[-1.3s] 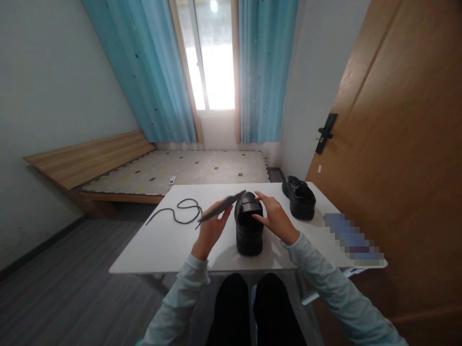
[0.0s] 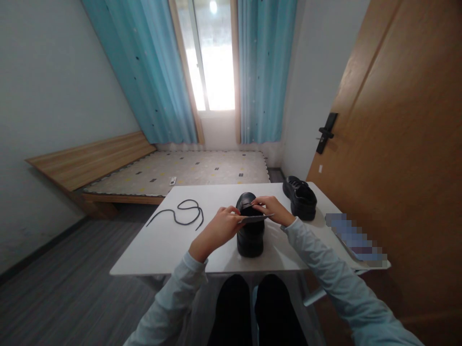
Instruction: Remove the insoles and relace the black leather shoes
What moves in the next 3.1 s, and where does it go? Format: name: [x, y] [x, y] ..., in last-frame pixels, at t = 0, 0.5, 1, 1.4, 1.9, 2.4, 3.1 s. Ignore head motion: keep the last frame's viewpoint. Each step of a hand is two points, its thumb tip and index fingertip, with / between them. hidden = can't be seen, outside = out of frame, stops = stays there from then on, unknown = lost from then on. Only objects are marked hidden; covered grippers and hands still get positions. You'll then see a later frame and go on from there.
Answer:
gray insole: [250, 219] [261, 236] [255, 229] [251, 232] [245, 229] [244, 228] hidden
left hand: [244, 223]/[246, 224] [244, 222]/[244, 227] [241, 218]/[242, 221] [245, 219]/[244, 220] [241, 240]/[240, 226] [244, 239]/[239, 224] [247, 240]/[240, 221]
right hand: [253, 206]/[251, 208] [252, 207]/[250, 209] [270, 213]/[250, 206] [260, 240]/[242, 229] [254, 237]/[241, 229] [246, 234]/[243, 230] [250, 228]/[248, 228]

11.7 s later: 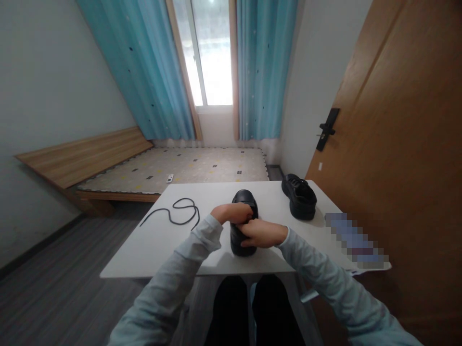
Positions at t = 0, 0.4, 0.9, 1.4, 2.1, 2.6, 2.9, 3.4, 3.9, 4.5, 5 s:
black shoelace: [178, 213] [178, 213] [178, 214] [175, 213] [174, 225] [156, 234] [146, 251] [155, 251] [160, 249] [162, 248] [165, 247]
right hand: [242, 247]/[239, 234] [242, 249]/[241, 240] [241, 248]/[240, 240] [240, 248]/[235, 233] [238, 238]/[236, 228] [244, 201]/[240, 197] [232, 200]/[238, 198] [234, 204]/[235, 206] [237, 205]/[237, 206] [236, 205]/[237, 207] [235, 202]/[236, 206]

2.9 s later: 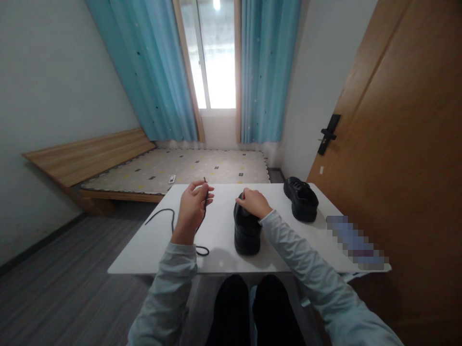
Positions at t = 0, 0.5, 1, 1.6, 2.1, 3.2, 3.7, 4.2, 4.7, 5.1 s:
black shoelace: [175, 235] [175, 241] [175, 241] [177, 240] [179, 240] [191, 239] [191, 240] [189, 233] [198, 227] [201, 223]
left hand: [208, 183]/[206, 184] [230, 198]/[230, 199] [233, 202]/[233, 203] [234, 201]/[234, 202] [235, 203]/[236, 203] [241, 204]/[239, 197] [239, 203]/[239, 198] [239, 201]/[244, 197] [253, 194]/[253, 196] [255, 190]/[256, 193]
right hand: [237, 199]/[243, 198] [239, 203]/[240, 206] [242, 205]/[242, 206] [241, 205]/[242, 206] [241, 201]/[241, 206] [244, 199]/[242, 198] [243, 199]/[241, 198] [250, 195]/[250, 196] [256, 193]/[256, 194] [258, 199]/[260, 197]

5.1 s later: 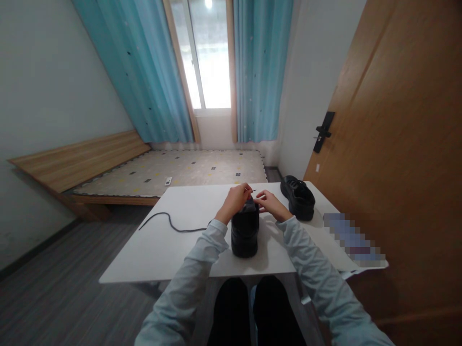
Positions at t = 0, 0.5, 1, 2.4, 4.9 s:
black shoelace: [193, 230] [195, 229] [196, 229] [191, 230] [246, 206]
left hand: [251, 191]/[252, 194] [252, 197]/[254, 197] [252, 200]/[254, 202] [244, 202]/[254, 199] [144, 175]/[146, 177]
right hand: [254, 201]/[256, 198] [260, 203]/[258, 203] [262, 205]/[258, 203] [260, 205]/[260, 207] [350, 154]/[351, 154]

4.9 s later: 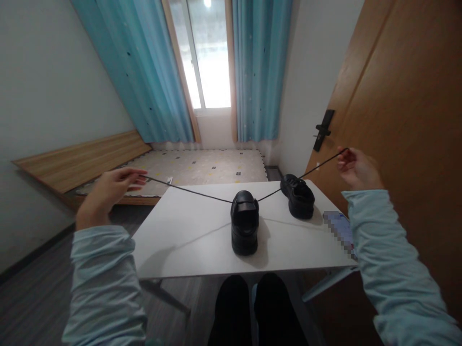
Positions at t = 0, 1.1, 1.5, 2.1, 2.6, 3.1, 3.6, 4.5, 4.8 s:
black shoelace: [244, 203] [239, 202] [241, 202] [244, 202] [237, 200] [224, 215] [224, 213] [232, 200] [232, 200]
left hand: [144, 174]/[146, 175] [235, 144]/[234, 129] [214, 177]/[223, 175] [232, 205]/[232, 203] [230, 204]/[230, 205] [235, 201]/[235, 195] [235, 198]/[231, 198] [237, 200]/[230, 201] [238, 202]/[230, 202]
right hand: [347, 151]/[348, 152] [234, 138]/[239, 138] [267, 160]/[269, 159] [245, 197]/[242, 195] [237, 193]/[235, 196] [233, 194]/[230, 192] [238, 195]/[239, 198] [239, 204]/[238, 204] [239, 203]/[238, 204]

